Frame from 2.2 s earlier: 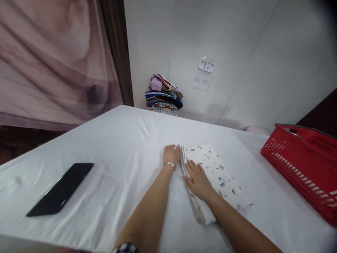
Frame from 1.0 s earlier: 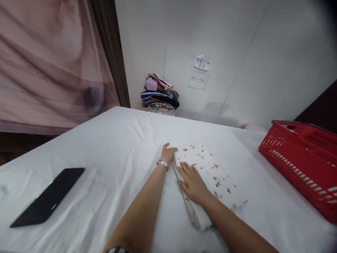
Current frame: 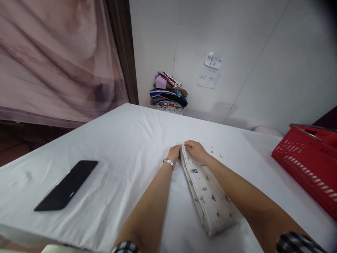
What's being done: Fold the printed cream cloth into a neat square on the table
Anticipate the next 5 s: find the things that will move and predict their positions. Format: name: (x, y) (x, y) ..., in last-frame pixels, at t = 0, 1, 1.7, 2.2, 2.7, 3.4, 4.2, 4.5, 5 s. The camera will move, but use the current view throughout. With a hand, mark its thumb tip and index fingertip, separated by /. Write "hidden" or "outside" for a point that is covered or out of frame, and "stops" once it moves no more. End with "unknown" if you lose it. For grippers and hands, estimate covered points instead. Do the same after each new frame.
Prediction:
right hand: (187, 147)/(183, 146) (186, 148)/(181, 146) (185, 148)/(183, 149) (184, 147)/(181, 144) (199, 203)/(197, 181) (212, 222)/(210, 225) (196, 176)/(191, 174) (173, 183)/(173, 166) (175, 189)/(173, 169)

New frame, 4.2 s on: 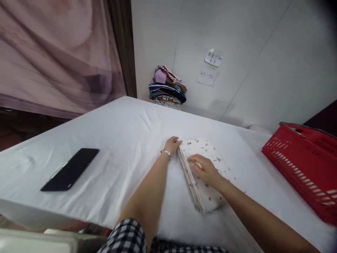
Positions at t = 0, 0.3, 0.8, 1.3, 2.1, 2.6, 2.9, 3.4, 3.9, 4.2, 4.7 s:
left hand: (182, 142)/(179, 139) (182, 142)/(179, 139) (180, 141)/(179, 139) (179, 140)/(179, 138) (195, 151)/(189, 142) (184, 153)/(177, 145) (193, 162)/(181, 157) (192, 164)/(179, 154) (193, 167)/(177, 157) (193, 173)/(173, 166) (193, 175)/(185, 172)
right hand: (192, 164)/(188, 163) (171, 170)/(171, 157) (173, 175)/(171, 159) (192, 152)/(194, 144) (199, 147)/(201, 140) (226, 163)/(224, 160) (226, 166)/(224, 168) (225, 171)/(224, 172) (230, 172)/(224, 175) (232, 170)/(225, 168) unknown

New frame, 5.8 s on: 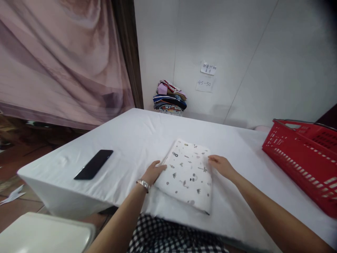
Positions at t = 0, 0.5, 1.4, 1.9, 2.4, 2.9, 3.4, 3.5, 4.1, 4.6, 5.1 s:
printed cream cloth: (186, 173) (185, 174) (185, 170) (174, 155) (172, 156) (170, 157) stops
left hand: (166, 165)/(160, 162) (166, 168)/(161, 163) (166, 168)/(164, 163) (158, 150)/(154, 146) (154, 148)/(153, 147) (155, 149)/(155, 148) (154, 149)/(155, 150) (154, 149)/(155, 150) (154, 149)/(154, 150) (155, 149)/(154, 150) (149, 149)/(150, 150)
right hand: (209, 162)/(206, 160) (183, 147)/(185, 141) (186, 145)/(185, 143) (182, 134)/(185, 130) (182, 136)/(186, 134) (171, 139)/(173, 134) (161, 148)/(163, 141) (163, 147)/(164, 141) (183, 144)/(185, 139) (173, 165)/(172, 156) (171, 171)/(170, 163)

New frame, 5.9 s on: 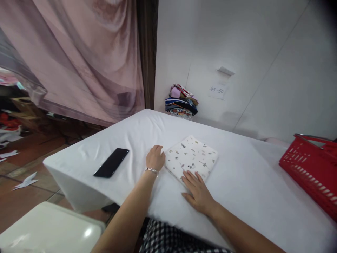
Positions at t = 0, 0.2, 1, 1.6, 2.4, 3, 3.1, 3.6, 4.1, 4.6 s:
printed cream cloth: (191, 159) (191, 159) (191, 159) (191, 159) (191, 159) (189, 164) stops
left hand: (165, 153)/(165, 148) (182, 162)/(183, 152) (185, 156)/(179, 148) stops
right hand: (184, 195)/(181, 178) (184, 195)/(181, 178) (184, 195)/(180, 178) (183, 148)/(183, 140) (185, 143)/(186, 138) (191, 139)/(190, 138) (191, 139)/(191, 135) stops

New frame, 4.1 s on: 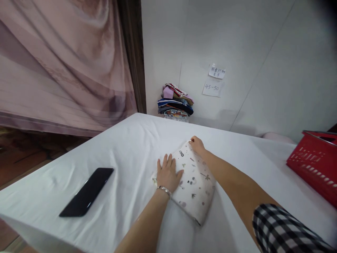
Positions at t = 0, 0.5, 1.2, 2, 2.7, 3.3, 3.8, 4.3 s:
printed cream cloth: (190, 181) (190, 182) (190, 181) (187, 178) (189, 175) stops
right hand: (190, 142)/(190, 142) (189, 143)/(190, 141) (180, 153)/(181, 146) (199, 164)/(198, 156) (218, 173)/(217, 167) (218, 169)/(218, 164) (214, 157)/(219, 151) (215, 157)/(219, 150)

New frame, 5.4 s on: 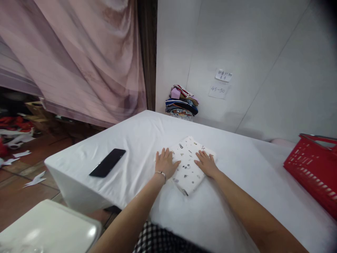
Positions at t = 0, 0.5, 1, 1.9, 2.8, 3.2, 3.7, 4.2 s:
printed cream cloth: (187, 163) (184, 165) stops
left hand: (179, 162)/(172, 154) (173, 157)/(168, 151) (166, 154)/(166, 153) (165, 153)/(164, 153) (164, 151)/(163, 157) (164, 151)/(163, 155) (175, 159)/(175, 151) (175, 159)/(174, 151)

